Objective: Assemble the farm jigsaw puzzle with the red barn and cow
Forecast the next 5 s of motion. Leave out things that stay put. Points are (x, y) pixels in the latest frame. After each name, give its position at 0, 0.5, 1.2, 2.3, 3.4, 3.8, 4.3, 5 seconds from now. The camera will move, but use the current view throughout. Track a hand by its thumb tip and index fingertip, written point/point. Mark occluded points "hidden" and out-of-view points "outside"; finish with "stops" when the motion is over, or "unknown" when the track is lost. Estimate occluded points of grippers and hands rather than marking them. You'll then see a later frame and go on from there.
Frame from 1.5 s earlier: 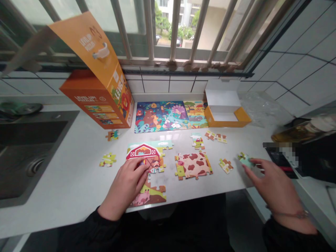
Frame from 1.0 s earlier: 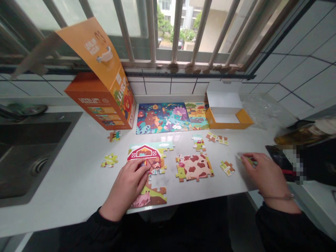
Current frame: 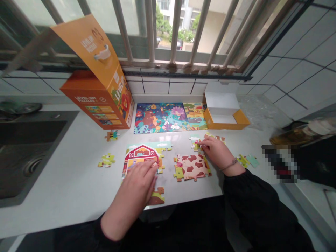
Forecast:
left hand: (155, 177)/(160, 169) (203, 175)/(206, 165) (201, 174)/(205, 165) (203, 175)/(203, 162) (205, 174)/(200, 155) stops
right hand: (203, 145)/(197, 145) (202, 146)/(198, 146) (202, 148)/(202, 142) (204, 152)/(203, 151) (204, 151)/(202, 154) (204, 151)/(201, 150) (203, 151)/(198, 145) (193, 137)/(196, 133)

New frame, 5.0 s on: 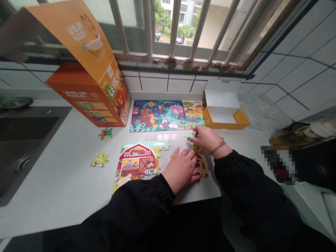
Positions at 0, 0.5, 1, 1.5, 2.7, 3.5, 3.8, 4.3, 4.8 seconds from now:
brown fence puzzle piece: hidden hidden hidden (208, 135) (164, 167) (207, 151) (227, 150) stops
green and brown fence puzzle piece: (221, 169) (221, 169) (221, 169) (221, 169) (221, 169) (221, 169) (221, 169) (222, 170) (198, 176)
left hand: (201, 176)/(197, 159) (201, 176)/(199, 157) (201, 177)/(198, 156) (201, 176)/(198, 156) (150, 191)/(155, 180) (149, 187)/(154, 176) (149, 187)/(154, 176) (149, 187)/(154, 176) (147, 189)/(150, 184)
right hand: (191, 137)/(195, 133) (195, 138)/(203, 141) (196, 143)/(197, 137) (207, 138)/(204, 134) (172, 173)/(169, 164) (207, 156)/(212, 152) (229, 154)/(231, 149) (222, 173)/(222, 168) (201, 177)/(203, 169)

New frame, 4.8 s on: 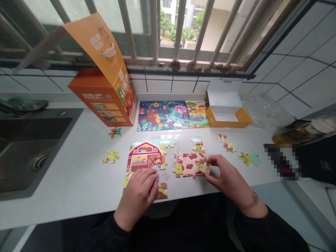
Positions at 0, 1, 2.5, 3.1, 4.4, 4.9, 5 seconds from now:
green and brown fence puzzle piece: (204, 167) (177, 164) (233, 162) stops
lime green puzzle piece: (111, 156) (111, 156) (112, 157) (171, 157) (169, 151) stops
left hand: (156, 181)/(159, 177) (157, 184)/(161, 181) (115, 160)/(107, 155) (165, 159)/(165, 154) (165, 159)/(167, 155) (166, 160)/(171, 152) (166, 160)/(171, 153)
right hand: (206, 171)/(207, 164) (180, 169)/(183, 162) (235, 160)/(237, 156) (177, 161)/(175, 156) (176, 150)/(176, 153) (185, 145)/(186, 145) (183, 155)/(183, 150)

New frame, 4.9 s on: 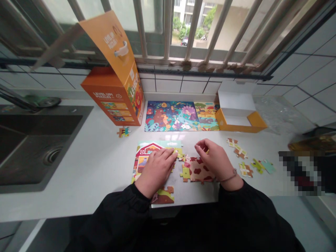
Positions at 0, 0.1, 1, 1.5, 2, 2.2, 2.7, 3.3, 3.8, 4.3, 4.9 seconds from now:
tractor and sky puzzle piece: (207, 147) (207, 147) (207, 147) (208, 147) (204, 150) (204, 151) (198, 149) stops
spotted cow puzzle section: (197, 170) (198, 171) (199, 170) (201, 171) (195, 176) (195, 177) (191, 176) (189, 173) stops
left hand: (173, 162)/(178, 155) (173, 162)/(178, 156) (173, 164)/(180, 157) (173, 162)/(177, 155) (170, 162)/(177, 157) (167, 161)/(176, 154) (166, 161)/(176, 154) (172, 162)/(175, 161) (172, 163)/(174, 162) (173, 162)/(173, 163) (171, 170)/(176, 164)
right hand: (194, 148)/(195, 149) (191, 158)/(192, 153) (193, 184)/(191, 160) (194, 187)/(192, 162) (189, 191)/(186, 165) (192, 189)/(187, 167) (189, 187)/(183, 168) (186, 185)/(179, 167) (184, 186)/(178, 167) (185, 186)/(175, 167) (182, 185)/(175, 168)

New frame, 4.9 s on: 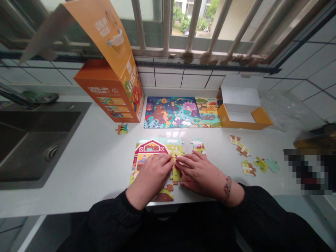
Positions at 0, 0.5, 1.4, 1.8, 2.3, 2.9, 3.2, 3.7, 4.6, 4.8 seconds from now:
brown fence puzzle piece: (244, 150) (244, 150) (244, 150) (244, 150) (243, 149) (224, 157) (203, 154) (204, 154) (225, 172) (226, 171)
left hand: (170, 168)/(176, 162) (174, 173)/(178, 164) (181, 176)/(184, 165) (195, 202)/(195, 178) (185, 200)/(186, 178) (155, 189)/(159, 179) (154, 188)/(158, 180) (154, 188)/(158, 180) stops
right hand: (183, 183)/(175, 166) (182, 189)/(178, 165) (192, 176)/(193, 155) (204, 172)/(199, 157) (241, 152)/(247, 145) (222, 162)/(225, 153) (207, 159)/(208, 150) (208, 159)/(209, 149) (231, 178)/(228, 169) (228, 178)/(228, 167)

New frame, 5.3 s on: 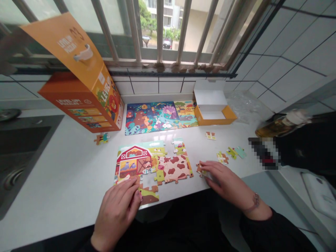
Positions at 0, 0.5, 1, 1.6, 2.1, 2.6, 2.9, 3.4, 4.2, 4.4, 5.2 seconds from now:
brown fence puzzle piece: (202, 169) (208, 185) (190, 187) (189, 185) (188, 183) (191, 185) (191, 185) (191, 185) (191, 185) (191, 185) hidden
green and brown fence puzzle piece: (223, 157) (223, 157) (223, 157) (223, 157) (223, 157) (223, 157) (222, 158) (222, 159) (177, 189) (177, 190) (177, 193)
left hand: (137, 193)/(140, 186) (139, 195)/(141, 185) (138, 195)/(140, 186) (161, 199)/(166, 194) (156, 204)/(162, 198) (190, 201)/(192, 185) (187, 203)/(193, 189) (158, 208)/(166, 201) (170, 203)/(178, 194) (170, 203)/(177, 193) (165, 210)/(175, 202)
right hand: (209, 179)/(200, 170) (218, 197)/(207, 188) (196, 198)/(185, 192) (198, 197)/(187, 189) (198, 195)/(188, 188) (206, 187)/(200, 180) (218, 160)/(226, 157) (222, 164)/(227, 161) (187, 193)/(182, 181) (184, 195)/(180, 183) (185, 207)/(185, 198)

